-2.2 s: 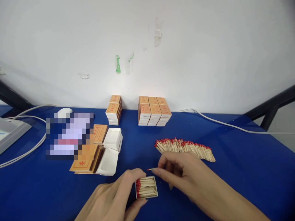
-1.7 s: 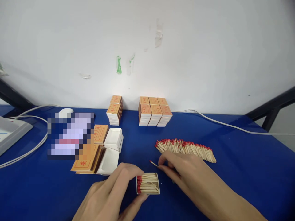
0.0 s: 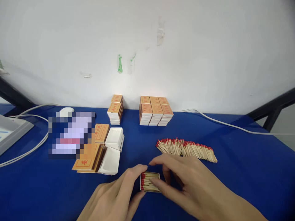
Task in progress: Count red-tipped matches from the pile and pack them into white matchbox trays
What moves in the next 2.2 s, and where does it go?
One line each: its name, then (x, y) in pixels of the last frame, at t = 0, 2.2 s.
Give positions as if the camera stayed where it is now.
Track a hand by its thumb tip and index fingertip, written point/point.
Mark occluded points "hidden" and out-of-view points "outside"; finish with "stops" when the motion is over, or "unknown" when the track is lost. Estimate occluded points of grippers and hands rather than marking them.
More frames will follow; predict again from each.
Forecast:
white matchbox tray filled with matches: (150, 182) (149, 168)
right hand: (154, 176)/(152, 168) (152, 179)/(145, 159)

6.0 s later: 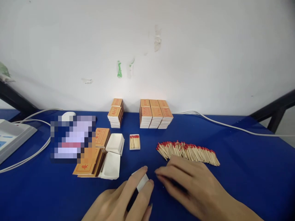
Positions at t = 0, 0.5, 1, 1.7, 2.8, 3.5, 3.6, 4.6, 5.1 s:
empty white matchbox tray: (142, 182) (145, 182) (144, 186) (144, 185) (146, 188) (145, 185) (144, 184) (143, 182) (142, 182)
small bunch of red-tipped matches: hidden hidden hidden (163, 154) (156, 162) (154, 166) stops
left hand: (141, 202)/(150, 183) (141, 197)/(150, 180) (140, 192)/(149, 178) (144, 197)/(148, 178) (148, 204)/(153, 178) (151, 209)/(155, 182) (148, 206)/(154, 180) (154, 212)/(158, 171) (151, 211)/(155, 173)
right hand: (163, 177)/(158, 176) (176, 147)/(178, 147) (168, 153)/(170, 153) (167, 154)/(166, 157) (165, 157)/(162, 159) (160, 162)/(164, 172) (160, 162)/(164, 173) (161, 164)/(165, 174) (163, 162)/(165, 170)

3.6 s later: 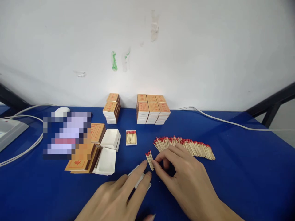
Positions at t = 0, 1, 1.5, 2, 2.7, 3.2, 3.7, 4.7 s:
empty white matchbox tray: (140, 179) (139, 177) (138, 177) (139, 178) (137, 177) (135, 175) stops
left hand: (143, 200)/(150, 175) (150, 205)/(154, 166) (146, 205)/(151, 168) (157, 215)/(157, 170) (154, 206)/(153, 166) (152, 208)/(150, 164) (143, 195)/(145, 164) (142, 196)/(145, 166)
right hand: (156, 157)/(160, 168) (157, 159)/(161, 169) (159, 157)/(161, 165) (159, 159)/(158, 163) (158, 159)/(157, 163) (156, 159)/(154, 163) (158, 154)/(155, 155) (163, 149)/(160, 148)

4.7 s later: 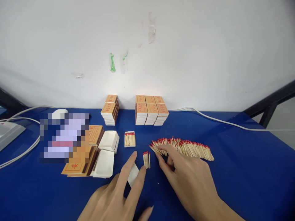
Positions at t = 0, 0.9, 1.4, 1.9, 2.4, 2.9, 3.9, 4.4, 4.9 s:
pinch of red-tipped matches: (155, 150) (153, 151) (150, 157) (149, 157) (149, 160) hidden hidden hidden hidden
pinch of red-tipped matches: hidden hidden (153, 152) (153, 152) (153, 152) (151, 153) (150, 157) hidden hidden
pinch of red-tipped matches: hidden hidden hidden hidden hidden hidden (155, 150) (153, 152) (153, 157)
right hand: (162, 150)/(159, 150) (163, 152)/(162, 158) (158, 159)/(158, 167) (157, 161)/(156, 168) (154, 165)/(154, 170) (163, 154)/(158, 157) (158, 159)/(156, 164) (162, 153)/(161, 158) (165, 158)/(163, 165)

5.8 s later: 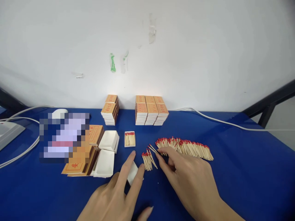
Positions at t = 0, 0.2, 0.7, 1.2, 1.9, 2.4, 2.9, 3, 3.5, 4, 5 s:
pinch of red-tipped matches: hidden hidden hidden hidden (156, 148) (154, 150) (155, 153) (155, 154) hidden hidden hidden
right hand: (163, 151)/(161, 154) (164, 151)/(161, 158) (164, 152)/(161, 153) (164, 152)/(160, 154) (165, 150)/(161, 150) (165, 150)/(161, 151) (168, 155)/(164, 159) (168, 156)/(163, 162) (167, 153)/(162, 147) (167, 151)/(163, 147) (167, 153)/(165, 157)

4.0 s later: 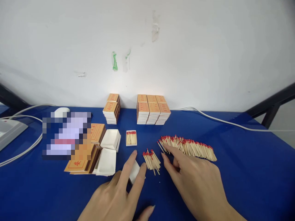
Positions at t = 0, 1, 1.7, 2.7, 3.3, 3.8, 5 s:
pinch of red-tipped matches: (161, 147) (158, 150) (158, 156) hidden hidden hidden hidden
right hand: (169, 151)/(164, 146) (169, 152)/(167, 157) (170, 154)/(166, 157) (170, 152)/(168, 157) (170, 150)/(169, 157) (170, 150)/(170, 157) (171, 155)/(170, 162)

